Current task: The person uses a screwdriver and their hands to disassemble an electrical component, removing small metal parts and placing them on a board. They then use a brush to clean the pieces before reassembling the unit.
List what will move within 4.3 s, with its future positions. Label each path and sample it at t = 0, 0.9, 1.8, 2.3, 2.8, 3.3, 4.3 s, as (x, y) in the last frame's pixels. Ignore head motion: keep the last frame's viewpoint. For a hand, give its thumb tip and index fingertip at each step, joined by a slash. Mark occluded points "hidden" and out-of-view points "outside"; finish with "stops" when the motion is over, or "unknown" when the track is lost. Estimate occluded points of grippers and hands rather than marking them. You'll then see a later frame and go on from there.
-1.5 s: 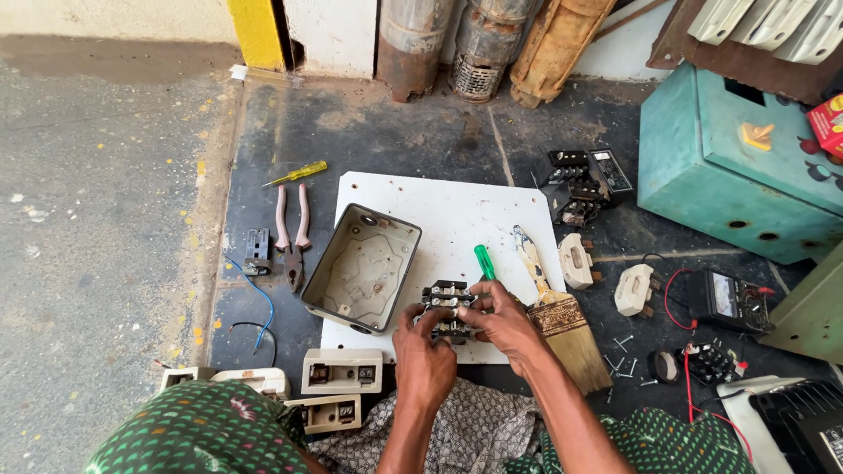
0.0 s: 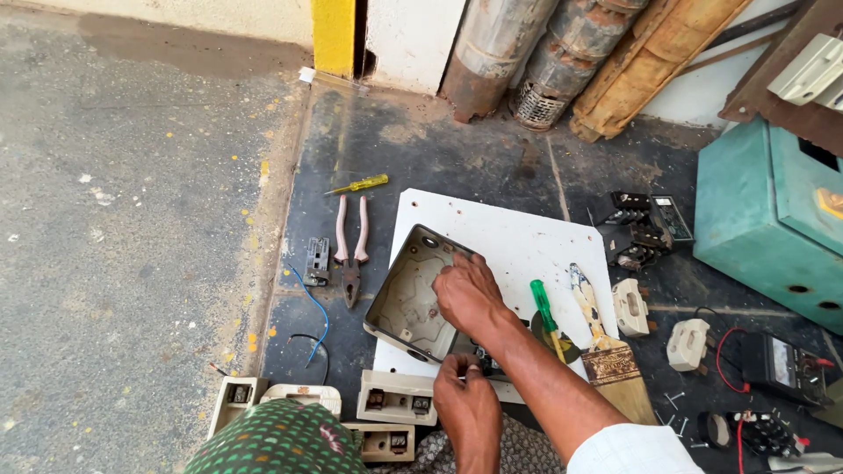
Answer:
small metal contact piece: hidden (537, 365) (518, 363) stops
left hand: (472, 370)/(476, 368) (498, 386)/(504, 359) (507, 405)/(507, 365) (511, 400)/(507, 363) (522, 381)/(502, 363) (525, 382)/(504, 366) (487, 394)/(493, 369)
right hand: (450, 294)/(452, 298) (537, 367)/(536, 359) (523, 372)/(525, 362) (521, 376)/(522, 365) (520, 375)/(523, 365) (522, 379)/(525, 360) (543, 367)/(542, 353)

